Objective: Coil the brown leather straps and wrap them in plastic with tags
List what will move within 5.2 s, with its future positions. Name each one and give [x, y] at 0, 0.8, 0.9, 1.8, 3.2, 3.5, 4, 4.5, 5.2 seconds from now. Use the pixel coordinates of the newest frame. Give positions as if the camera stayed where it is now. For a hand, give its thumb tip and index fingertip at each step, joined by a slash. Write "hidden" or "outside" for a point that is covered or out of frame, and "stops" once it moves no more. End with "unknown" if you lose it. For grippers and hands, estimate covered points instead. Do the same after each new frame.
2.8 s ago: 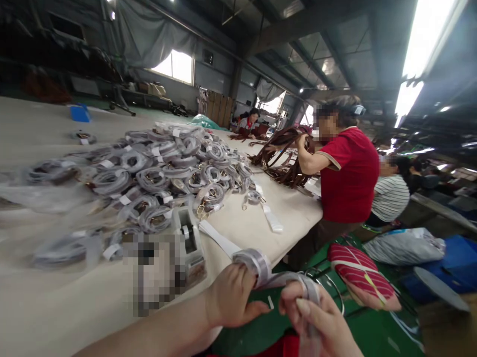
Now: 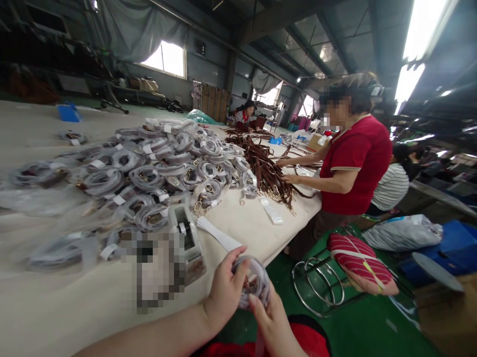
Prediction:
brown leather strap in translucent plastic sleeve: [252, 282] [261, 303] [260, 309] [239, 299] [236, 298] [232, 298] hidden hidden [255, 334]
stack of white paper strips: [219, 235] [219, 235] [219, 235] [219, 235] [219, 235] [219, 235] [209, 232] [212, 234] [218, 236]
left hand: [249, 261]/[246, 252] [266, 286]/[269, 281] [264, 290]/[266, 285] [238, 281]/[243, 277] [234, 280]/[242, 273] [235, 272]/[242, 272] [239, 330]/[238, 333] [249, 326]/[248, 324] [253, 332]/[258, 332]
right hand: [248, 296]/[249, 276] [267, 300]/[267, 295] [267, 305]/[264, 298] [238, 298]/[237, 289] [237, 296]/[231, 284] [235, 286]/[232, 279] [220, 244]/[219, 239] [225, 238]/[223, 243] [231, 261]/[230, 262]

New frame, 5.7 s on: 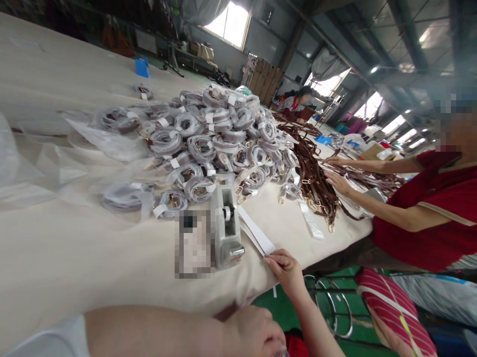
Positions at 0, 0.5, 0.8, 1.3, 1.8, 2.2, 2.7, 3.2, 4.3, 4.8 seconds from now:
brown leather strap in translucent plastic sleeve: outside outside outside [261, 351] outside outside outside outside outside outside
white paper tag strip: [253, 239] [274, 231] [324, 255] outside outside outside outside [293, 353] [286, 347] [279, 351]
left hand: [281, 350]/[283, 350] [281, 353]/[283, 354] [281, 341]/[281, 348] [272, 310]/[273, 317] [277, 322]/[274, 336] [281, 330]/[279, 349] outside [288, 355]/outside outside/[280, 342] outside/[276, 352]
right hand: [266, 258]/[263, 259] [284, 252]/[279, 252] [332, 287]/[330, 274] outside outside outside outside [287, 345]/[280, 348] outside outside

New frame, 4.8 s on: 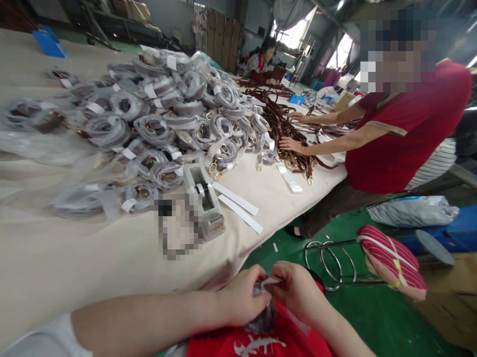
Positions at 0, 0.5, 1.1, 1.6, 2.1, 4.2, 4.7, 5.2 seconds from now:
brown leather strap in translucent plastic sleeve: [261, 311] [265, 313] [262, 309] [259, 307] [260, 306] [259, 283] [260, 280] [260, 277]
white paper tag strip: [268, 284] [272, 284] [269, 288] [265, 288] [265, 290] [259, 273] hidden hidden
left hand: [266, 297]/[266, 285] [267, 297]/[268, 294] [265, 288]/[273, 292] [269, 280]/[274, 279] [271, 280]/[272, 276] [266, 268]/[264, 263] unknown
right hand: [273, 286]/[280, 292] [271, 288]/[279, 289] [274, 283]/[275, 285] [270, 293]/[263, 294] [271, 299]/[264, 290] [262, 281]/[264, 281] [208, 211]/[210, 220] [229, 228]/[233, 239]

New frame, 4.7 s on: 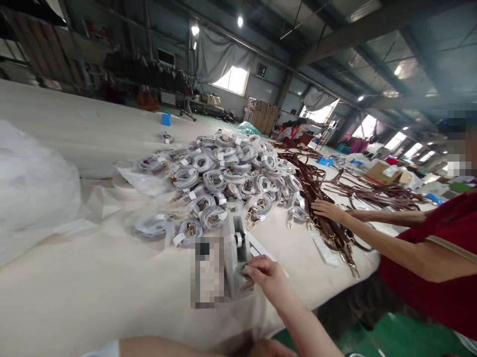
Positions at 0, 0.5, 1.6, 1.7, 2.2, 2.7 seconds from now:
brown leather strap in translucent plastic sleeve: outside outside [289, 335] [288, 333] [289, 351] outside
white paper tag strip: hidden hidden [289, 322] [289, 318] [291, 325] [300, 339]
right hand: [248, 264]/[246, 274] [264, 290]/[265, 306] [293, 342]/outside [293, 343]/outside outside outside

